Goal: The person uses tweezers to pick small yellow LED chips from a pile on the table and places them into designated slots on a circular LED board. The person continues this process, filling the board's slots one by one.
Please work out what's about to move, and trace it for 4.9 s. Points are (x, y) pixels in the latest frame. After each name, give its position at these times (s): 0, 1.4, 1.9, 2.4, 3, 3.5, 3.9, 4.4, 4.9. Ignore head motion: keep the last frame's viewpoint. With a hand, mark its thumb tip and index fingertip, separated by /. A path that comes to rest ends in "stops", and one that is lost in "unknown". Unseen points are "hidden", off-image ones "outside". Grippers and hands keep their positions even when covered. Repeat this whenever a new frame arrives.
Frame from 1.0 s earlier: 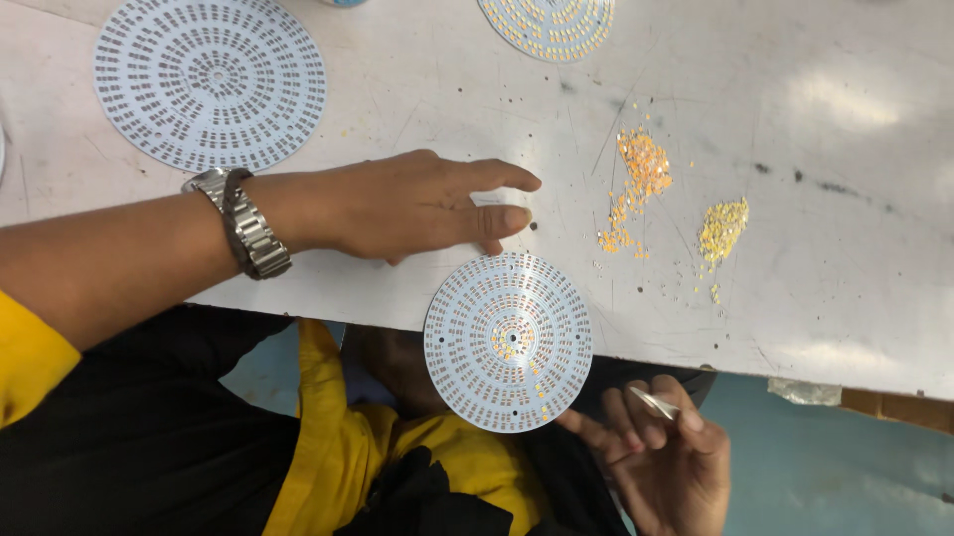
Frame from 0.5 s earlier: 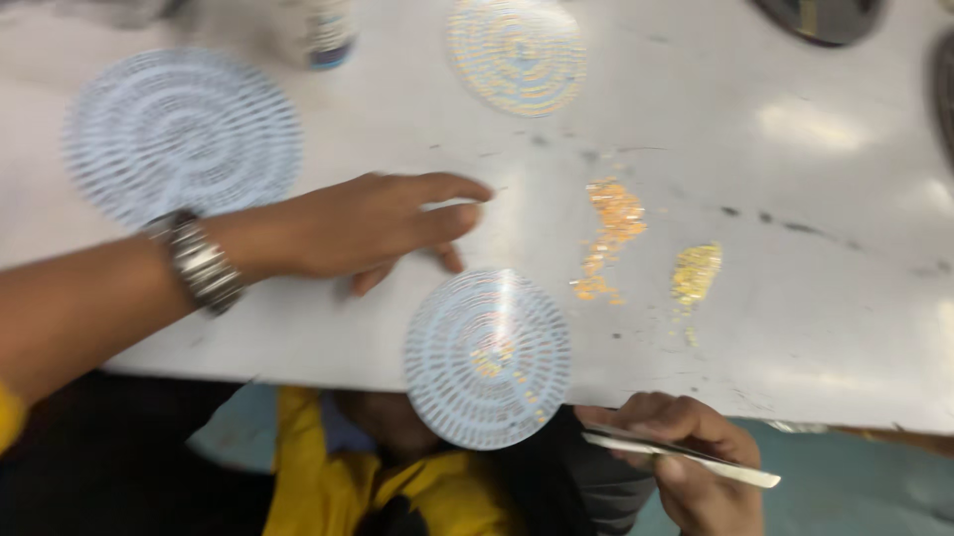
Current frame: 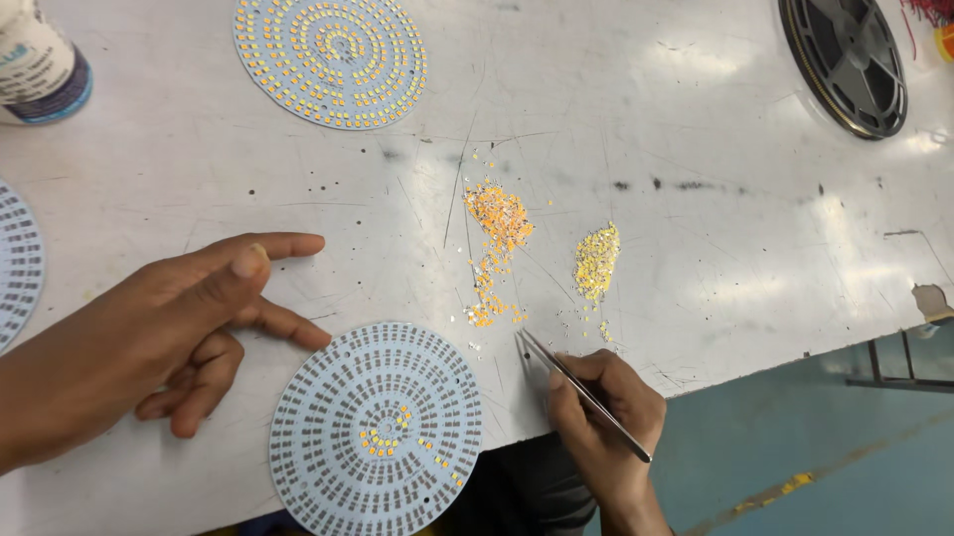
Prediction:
metal tweezers: (584, 396) (500, 421) (568, 413) (598, 375) (602, 379) (487, 443) (480, 449) (593, 383) (582, 388)
left hand: (280, 228)/(301, 260) (315, 232)/(359, 220) (320, 238)/(347, 229) (314, 241)/(306, 252) (313, 238)/(334, 234) (313, 227)/(354, 221) (317, 229)/(351, 228) (310, 244)/(311, 248) (306, 245)/(308, 248)
right hand: (558, 377)/(562, 367) (459, 423)/(463, 396) (508, 395)/(521, 379) (570, 357)/(579, 345) (573, 359)/(581, 350) (452, 427)/(466, 414) (440, 429)/(456, 422) (565, 360)/(575, 356) (552, 365)/(563, 360)

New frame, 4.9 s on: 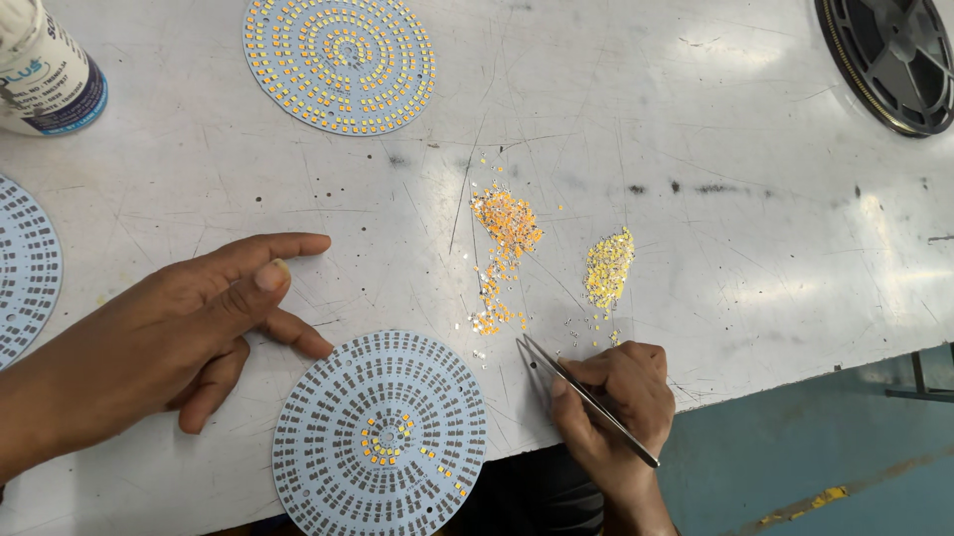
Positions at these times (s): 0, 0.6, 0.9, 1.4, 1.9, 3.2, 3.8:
metal tweezers: (590, 402) (538, 459) (494, 469) (492, 496) (481, 502) (732, 301) (699, 403)
partly filled circular LED board: (380, 436) (380, 436) (380, 436) (390, 457) (388, 465) stops
left hand: (306, 254)/(313, 255) (300, 252)/(343, 229) (305, 250)/(351, 225) (302, 309)/(355, 240) (292, 321)/(350, 245) (300, 286)/(301, 271) (324, 301)/(356, 253)
right hand: (559, 377)/(571, 372) (498, 427)/(511, 425) (455, 448)/(469, 436) (449, 471)/(468, 461) (442, 475)/(460, 472) (759, 315)/(731, 321) (733, 410)/(706, 420)

